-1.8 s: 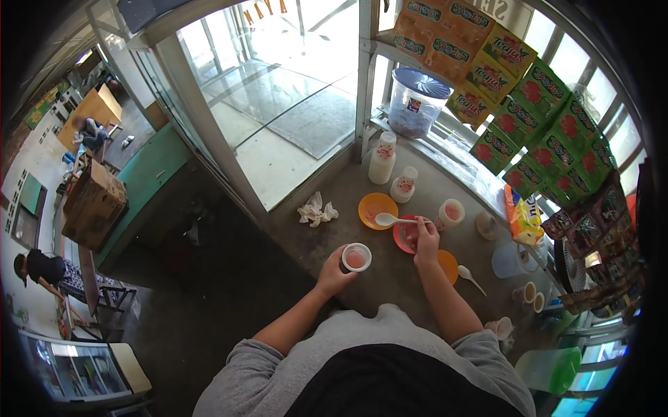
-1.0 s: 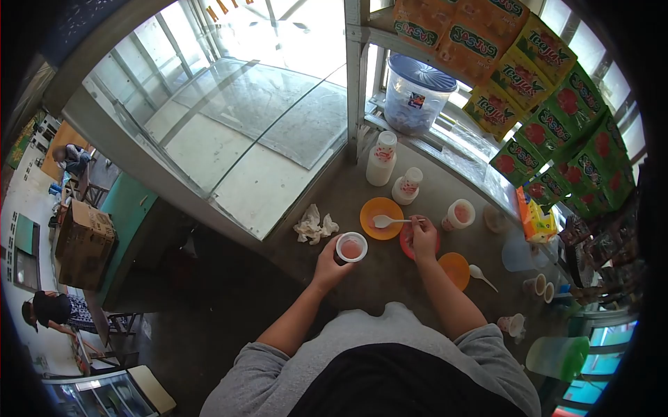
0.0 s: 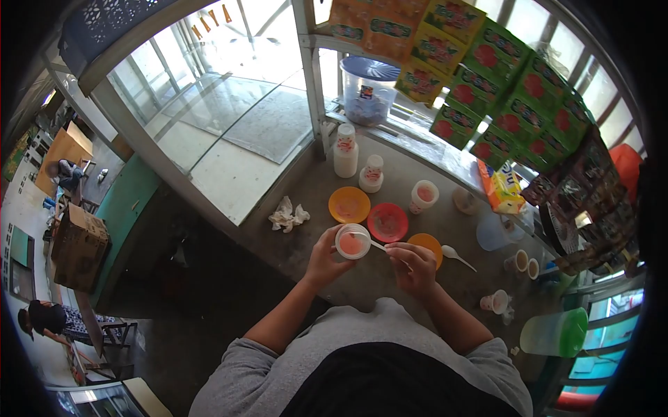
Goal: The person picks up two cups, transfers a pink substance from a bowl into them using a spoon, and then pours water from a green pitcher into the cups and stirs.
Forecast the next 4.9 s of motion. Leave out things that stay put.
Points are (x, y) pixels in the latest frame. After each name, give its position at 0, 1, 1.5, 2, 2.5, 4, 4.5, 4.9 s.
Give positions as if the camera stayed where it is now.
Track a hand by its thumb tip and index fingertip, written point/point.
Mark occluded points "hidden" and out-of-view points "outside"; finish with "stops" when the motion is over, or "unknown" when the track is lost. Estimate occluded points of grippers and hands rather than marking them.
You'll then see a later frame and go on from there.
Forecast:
white plastic cup with red print: (352, 242) (464, 324) stops
white plastic spoon: (373, 243) (478, 322) (478, 323) (478, 324) (477, 322) (480, 327) stops
left hand: (358, 258)/(346, 224) (463, 336)/(466, 312) (465, 338)/(465, 316) (459, 336)/(462, 316) (452, 334)/(459, 315) (457, 337)/(459, 316) stops
right hand: (391, 257)/(389, 252) (482, 320)/(480, 317) (485, 320)/(482, 315) (482, 322)/(480, 318) (483, 319)/(482, 315) (487, 325)/(485, 323) stops

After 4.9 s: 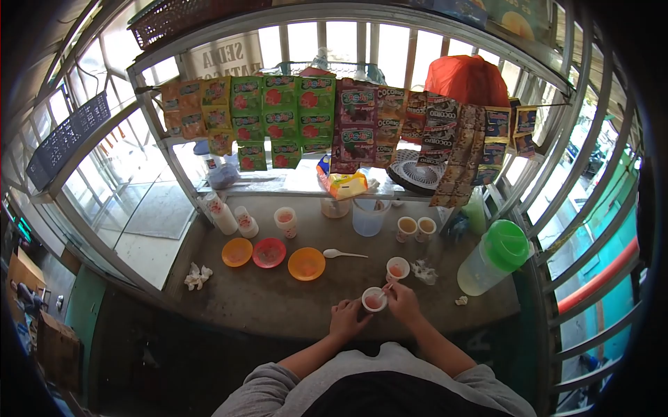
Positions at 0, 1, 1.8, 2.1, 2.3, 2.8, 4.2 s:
white plastic cup with red print: (374, 300) (335, 306) (334, 305) (334, 306) (334, 306) (335, 306) (339, 306)
white plastic spoon: (382, 295) (340, 296) stops
left hand: (370, 317)/(363, 300) (334, 318)/(330, 301) (335, 317)/(331, 298) (336, 318)/(329, 295) (335, 318)/(330, 296) (335, 318)/(331, 306) (340, 320)/(332, 301)
right hand: (387, 290)/(386, 288) (344, 286)/(341, 286) (339, 283)/(335, 286) (344, 282)/(340, 285) (341, 284)/(336, 287) (346, 284)/(341, 286) (343, 287)/(343, 283)

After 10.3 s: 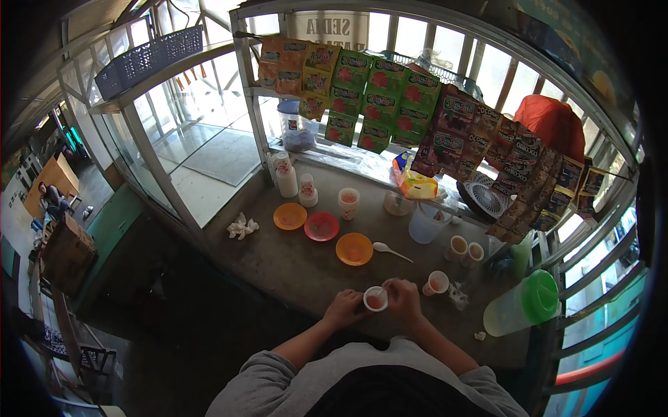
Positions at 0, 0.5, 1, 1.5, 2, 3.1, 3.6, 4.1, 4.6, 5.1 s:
white plastic cup with red print: (376, 299) (375, 300) (375, 300) (374, 300) (374, 299) (374, 300) (376, 298) (415, 263) (428, 264) (434, 266)
white plastic spoon: (383, 292) (383, 292) (384, 290) (382, 293) (382, 292) (383, 291) (387, 293) (436, 269) (454, 288) (449, 292)
left hand: (368, 313)/(366, 297) (367, 313)/(366, 298) (367, 314)/(365, 299) (367, 314)/(365, 299) (368, 313)/(365, 299) (368, 314)/(365, 299) (381, 311)/(373, 296) (418, 278)/(414, 255) (425, 274)/(427, 254) (429, 271)/(437, 256)
right hand: (390, 286)/(389, 283) (387, 289)/(384, 287) (390, 289)/(387, 286) (388, 289)/(387, 286) (386, 291)/(385, 288) (388, 291)/(386, 288) (392, 293)/(391, 291) (449, 276)/(449, 272) (469, 299)/(468, 296) (463, 302)/(462, 300)

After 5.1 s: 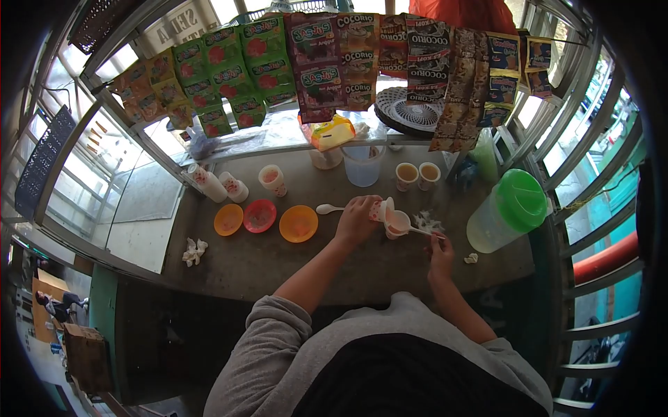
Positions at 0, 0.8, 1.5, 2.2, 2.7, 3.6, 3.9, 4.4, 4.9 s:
white plastic spoon: (413, 229) (422, 219) (414, 227) (415, 226) (423, 217) (416, 223) (417, 222) (426, 209) (418, 218)
left hand: (378, 218)/(380, 199) (380, 228)/(368, 209) (374, 227)/(368, 209) (371, 226)/(372, 207) (374, 226)/(368, 205) (377, 226)/(376, 206) (378, 224)/(379, 205) (376, 226)/(368, 202) (375, 227)/(373, 204)
right hand: (433, 234)/(433, 232) (437, 231)/(437, 226) (435, 227)/(432, 226) (434, 226)/(432, 226) (441, 219)/(440, 216) (436, 220)/(434, 218) (438, 220)/(435, 218) (449, 210)/(447, 206) (438, 217)/(435, 215)

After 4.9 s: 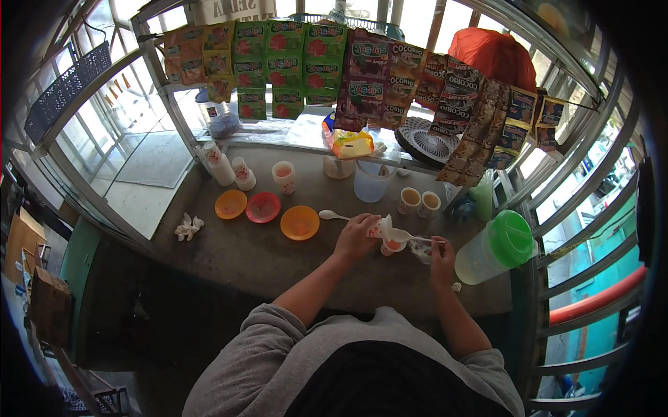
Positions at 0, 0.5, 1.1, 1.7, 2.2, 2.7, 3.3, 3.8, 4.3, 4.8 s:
white plastic cup with red print: (380, 227) (383, 229) (383, 225) (385, 227) (386, 228) (398, 222) (381, 218) (372, 232) (351, 259) (350, 272)
white plastic spoon: (415, 238) (412, 243) (417, 240) (415, 240) (411, 244) (415, 242) (421, 238) (412, 241) (397, 248) (365, 269)
left hand: (376, 238)/(378, 216) (378, 236)/(382, 218) (378, 235)/(381, 215) (380, 234)/(383, 217) (380, 233)/(386, 220) (387, 227)/(396, 214) (384, 231)/(376, 207) (376, 245)/(364, 223) (348, 270)/(347, 241) (353, 287)/(345, 263)
right hand: (434, 240)/(432, 238) (430, 246)/(429, 244) (436, 244)/(435, 241) (434, 243)/(432, 241) (429, 249)/(428, 247) (433, 247)/(432, 244) (440, 243)/(438, 240) (425, 250)/(425, 247) (427, 250)/(425, 246) (387, 278)/(389, 261)

